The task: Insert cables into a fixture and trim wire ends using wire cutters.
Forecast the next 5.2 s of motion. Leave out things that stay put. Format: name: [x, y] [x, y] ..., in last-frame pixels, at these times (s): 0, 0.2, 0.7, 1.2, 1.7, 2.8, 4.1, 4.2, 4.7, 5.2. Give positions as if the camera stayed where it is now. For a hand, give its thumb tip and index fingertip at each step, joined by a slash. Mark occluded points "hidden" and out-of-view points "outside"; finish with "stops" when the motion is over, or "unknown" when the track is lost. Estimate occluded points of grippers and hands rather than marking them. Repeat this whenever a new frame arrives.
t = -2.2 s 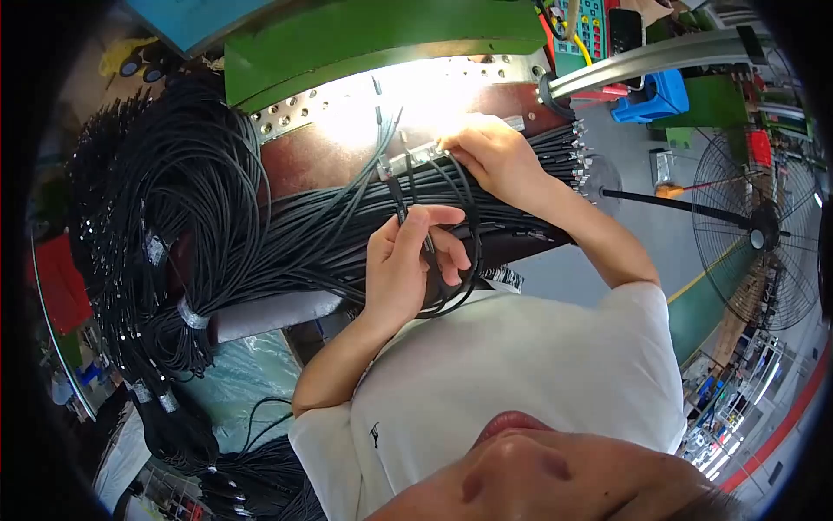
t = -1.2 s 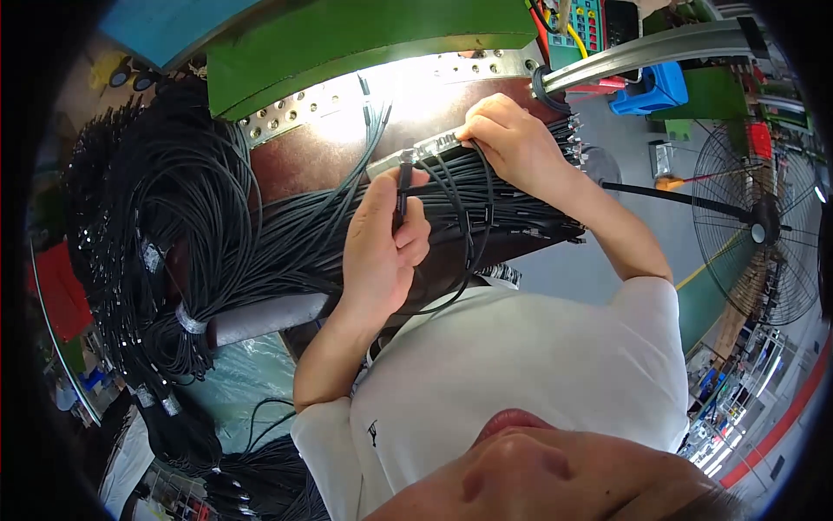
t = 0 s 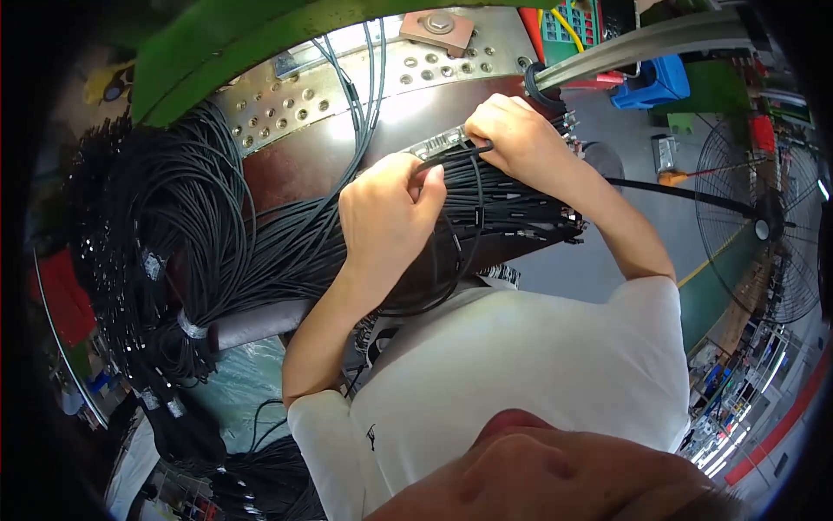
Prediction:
yellow-handled wire cutters: [557, 29] [557, 29] [557, 29] [552, 22] [660, 206] [439, 232] [571, 28] stops
small bunch of black cables: [463, 228] [461, 219] [429, 220] [362, 270] [391, 230] [378, 261] [428, 213] [451, 226] [395, 268] [430, 241]
left hand: [437, 174]/[418, 178] [443, 179]/[432, 184] [338, 172]/[369, 172] [311, 235]/[340, 235] [371, 198]/[398, 200] [363, 264]/[368, 212] [399, 215]/[409, 176] [441, 223]/[442, 194] [391, 265]/[388, 271] [350, 317]/[349, 317]
right hand: [482, 145]/[477, 130] [478, 148]/[472, 133] [579, 109]/[569, 95] [544, 42]/[564, 16] [673, 182]/[660, 165] [473, 230]/[431, 181] [628, 49]/[633, 35] [600, 127]/[600, 108] [426, 260]/[412, 231] [532, 173]/[545, 157]

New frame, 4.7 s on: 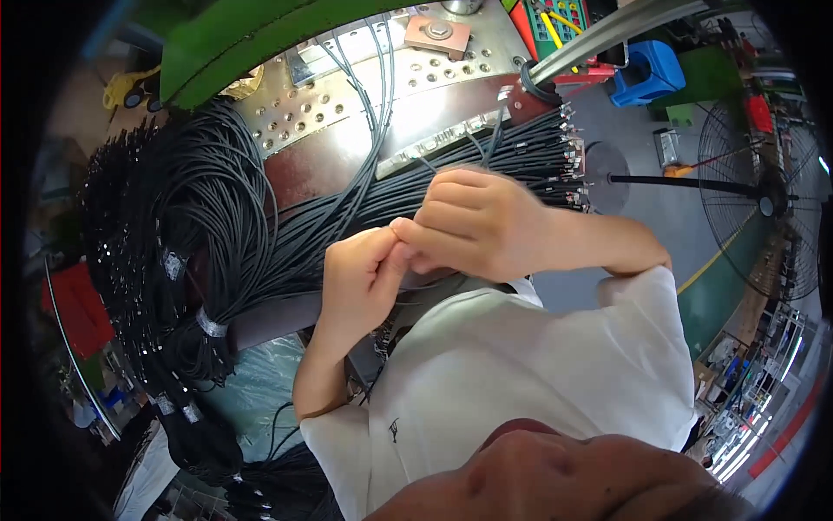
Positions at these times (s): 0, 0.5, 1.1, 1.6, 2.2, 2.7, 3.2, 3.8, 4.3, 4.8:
metal fixture bar: [442, 141] [442, 141] [442, 141] [442, 141] [442, 141] [442, 141] [442, 141] [419, 151] [418, 151] [438, 140]
small bunch of black cables: [410, 247] [439, 220] [456, 204] [474, 200] [477, 203] [469, 204] [477, 205] [456, 202] [453, 204] [469, 198]
small bunch of black cables: [379, 130] [379, 130] [379, 130] [379, 130] [379, 130] [379, 130] [379, 130] [379, 130] [379, 130] [383, 96]
left hand: [407, 246]/[403, 254] [369, 296]/[368, 299] [404, 308]/[410, 302] [457, 218]/[457, 203] [462, 218]/[463, 199] [450, 215]/[447, 200] [428, 192]/[432, 180] [400, 177]/[405, 159] [397, 178]/[406, 156] [363, 48]/[388, 52]
right hand: [439, 239]/[424, 209] [529, 155]/[538, 139] [499, 155]/[505, 139] [489, 200]/[488, 184] [503, 199]/[499, 191] [521, 183]/[499, 166] [532, 127]/[531, 111] [447, 151]/[445, 142] [445, 155]/[440, 146] [409, 8]/[404, 7]

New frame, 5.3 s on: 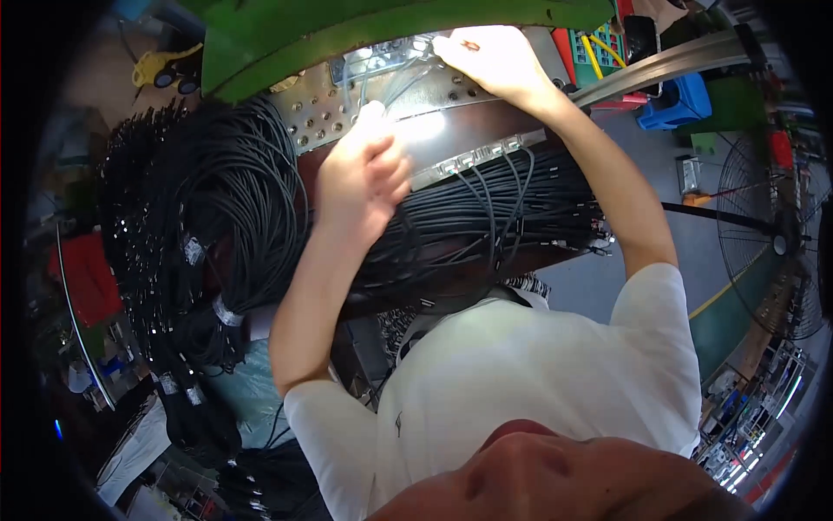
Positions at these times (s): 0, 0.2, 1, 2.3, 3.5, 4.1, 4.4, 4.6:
metal fixture bar: [476, 156] [476, 156] [436, 50] hidden hidden hidden hidden hidden
metal fixture bar: [391, 60] [401, 106] stops
small bunch of black cables: [504, 219] [504, 219] [401, 137] [420, 150] stops
small bunch of black cables: [377, 143] [153, 250] hidden hidden hidden hidden hidden hidden
left hand: [360, 118]/[374, 145] [123, 250]/[140, 245] [391, 50]/[401, 65] [372, 54]/[369, 39] [365, 323]/[358, 312] [356, 301]/[348, 285] [374, 312]/[369, 300] [438, 347]/[449, 313]
right hand: [444, 51]/[451, 51] [455, 103]/[448, 84] [437, 31]/[424, 17] [434, 54]/[426, 33] [573, 257]/[575, 239] [558, 247]/[554, 233] [582, 236]/[579, 221] [630, 179]/[630, 158]

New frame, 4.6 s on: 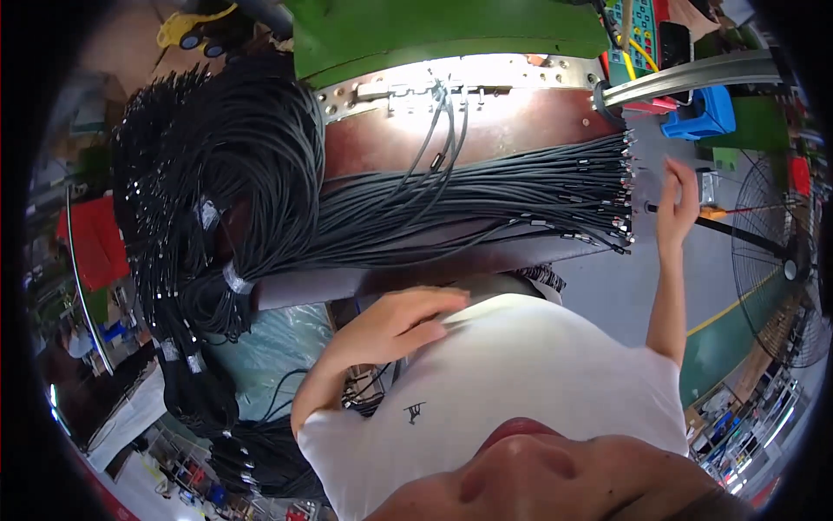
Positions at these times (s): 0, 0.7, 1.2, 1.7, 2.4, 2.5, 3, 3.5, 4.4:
metal fixture bar: [433, 89] [433, 89] [433, 89] [468, 108] [493, 134] stops
small bunch of black cables: hidden hidden [582, 200] [566, 193] [471, 214] [471, 216] [475, 212] [468, 214] [504, 207]
black plastic molding runner: [435, 100] [484, 101] hidden hidden hidden hidden hidden hidden hidden
left hand: [451, 330]/[464, 297] [348, 183]/[346, 164] [554, 207]/[535, 201] [558, 198]/[569, 214] [462, 189]/[489, 194] [462, 187]/[489, 197] [470, 181]/[497, 200] [457, 174]/[486, 191] [500, 172]/[529, 191]
right hand: [652, 180]/[653, 159] [508, 91]/[520, 77] [579, 267]/[583, 248] [504, 116]/[506, 99] [501, 153]/[486, 139] [501, 158]/[485, 145] [486, 166]/[480, 155] [494, 155]/[475, 146] [514, 143]/[513, 132]

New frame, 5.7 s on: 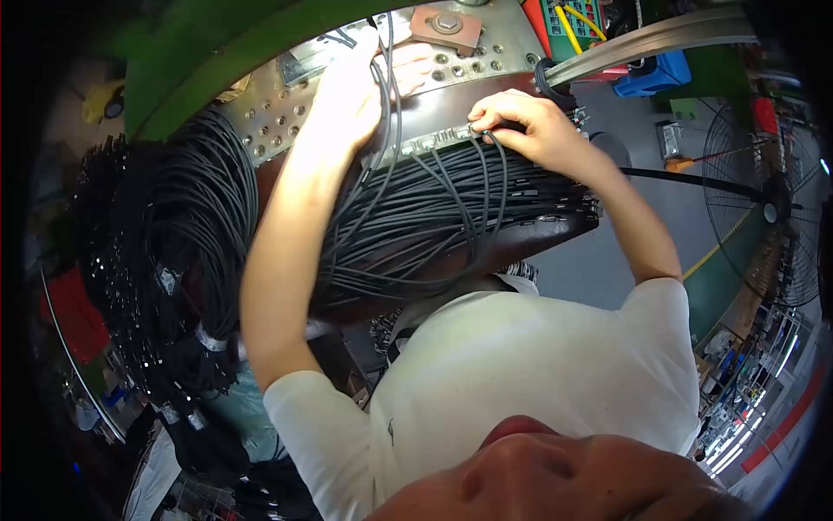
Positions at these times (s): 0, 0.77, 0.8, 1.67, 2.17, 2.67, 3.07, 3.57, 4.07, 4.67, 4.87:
metal fixture bar: hidden [360, 55] [364, 68] [384, 107] stops
metal fixture bar: [440, 138] [459, 138] [459, 138] [418, 148] [385, 42] hidden hidden hidden hidden hidden hidden
small bunch of black cables: [387, 117] [402, 150] [396, 155] hidden hidden hidden hidden hidden hidden hidden hidden
small bunch of black cables: [476, 202] [481, 205] [481, 205] [453, 218] [370, 134] [367, 129] [386, 139] stops
left hand: [360, 38]/[389, 41] [402, 123]/[419, 145] [397, 136]/[407, 162] [420, 198]/[447, 206] [357, 26]/[357, 40] [327, 34]/[324, 36] [314, 53]/[325, 26] [324, 49]/[305, 37] [332, 53]/[298, 38] [315, 189]/[304, 141] [375, 350]/[368, 328]
right hand: [494, 134]/[483, 125] [393, 65]/[375, 53] [394, 70]/[373, 60] [436, 142]/[422, 122] [402, 20]/[393, 3] [374, 28]/[367, 16] [405, 43]/[396, 34] [427, 35]/[415, 30] [402, 39]/[411, 22] [524, 81]/[514, 52] [601, 201]/[605, 178]

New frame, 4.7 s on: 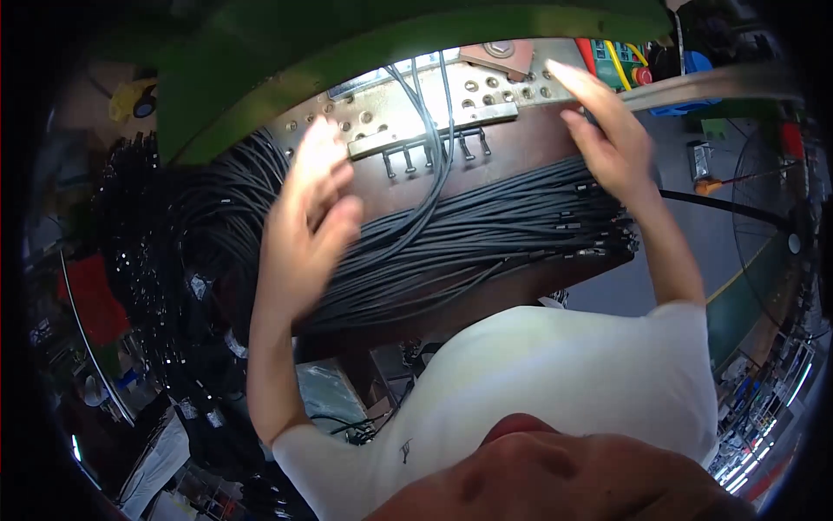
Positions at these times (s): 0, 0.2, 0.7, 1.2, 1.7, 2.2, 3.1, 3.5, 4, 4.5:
metal fixture bar: [433, 128] [433, 128] [433, 128] [433, 128] [433, 128] [433, 128] [462, 160] [485, 179] [480, 187] [481, 200]
small bunch of black cables: hidden hidden hidden hidden hidden hidden [627, 250] [496, 238] [423, 247] [459, 257]
black plastic molding runner: [436, 150] [436, 150] [436, 150] [436, 150] [466, 163] [668, 184] hidden hidden hidden hidden
left hand: [357, 217]/[344, 162] [404, 371]/[398, 347] [381, 303]/[366, 282] [377, 316]/[367, 302] [538, 261]/[523, 216] [352, 261]/[345, 233] [631, 246]/[617, 268] [503, 256]/[524, 247] [428, 262]/[461, 248] [463, 260]/[496, 271]
right hand: [580, 111]/[572, 79] [638, 231]/[644, 208] [585, 247]/[583, 232] [587, 250]/[591, 230] [482, 153]/[470, 138] [684, 191]/[683, 174] [498, 150]/[487, 134] [510, 183]/[501, 167] [486, 192]/[489, 183] [489, 234]/[476, 217]

